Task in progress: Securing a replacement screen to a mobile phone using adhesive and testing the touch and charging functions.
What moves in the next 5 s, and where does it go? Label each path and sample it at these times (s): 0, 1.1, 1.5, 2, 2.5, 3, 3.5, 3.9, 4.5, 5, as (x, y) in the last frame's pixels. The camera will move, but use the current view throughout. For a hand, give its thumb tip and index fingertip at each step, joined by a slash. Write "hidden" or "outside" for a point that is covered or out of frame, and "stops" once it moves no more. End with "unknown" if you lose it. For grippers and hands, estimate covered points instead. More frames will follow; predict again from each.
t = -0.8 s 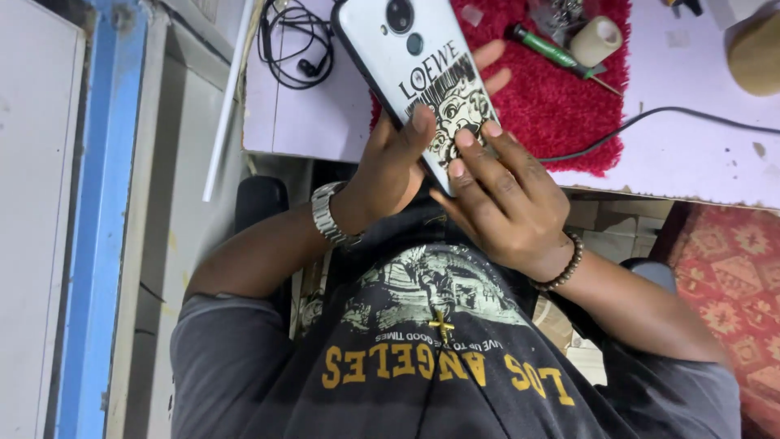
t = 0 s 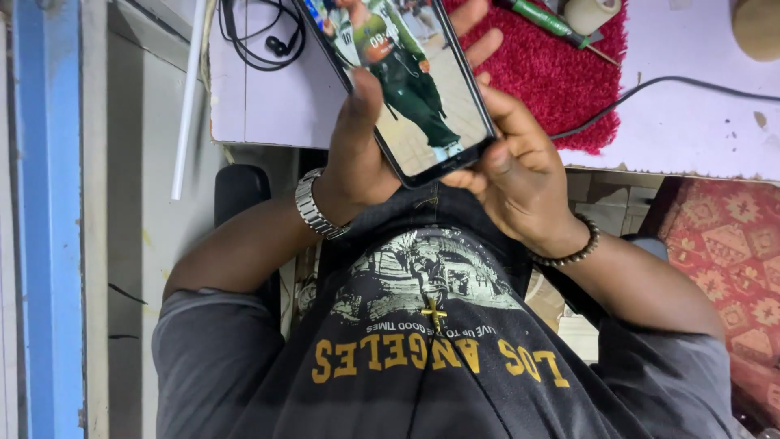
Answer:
smartphone in a black-edged white printed case: (392, 63) (432, 63) (435, 64) (435, 63) (428, 59) (429, 63) (427, 66) (425, 63) (430, 56) (449, 81)
left hand: (360, 83)/(455, 18) (349, 34)/(491, 90) (351, 38)/(483, 56) (352, 41)/(479, 55) (347, 30)/(490, 79) (345, 36)/(491, 87) (345, 37)/(486, 83) (346, 36)/(488, 83) (352, 40)/(496, 90) (449, 111)/(481, 99)
right hand: (493, 150)/(468, 88) (496, 174)/(518, 64) (444, 214)/(439, 120) (442, 219)/(433, 135) (445, 219)/(439, 140) (468, 225)/(460, 153) (464, 230)/(456, 158) (451, 224)/(450, 151) (464, 237)/(460, 161) (516, 184)/(520, 98)

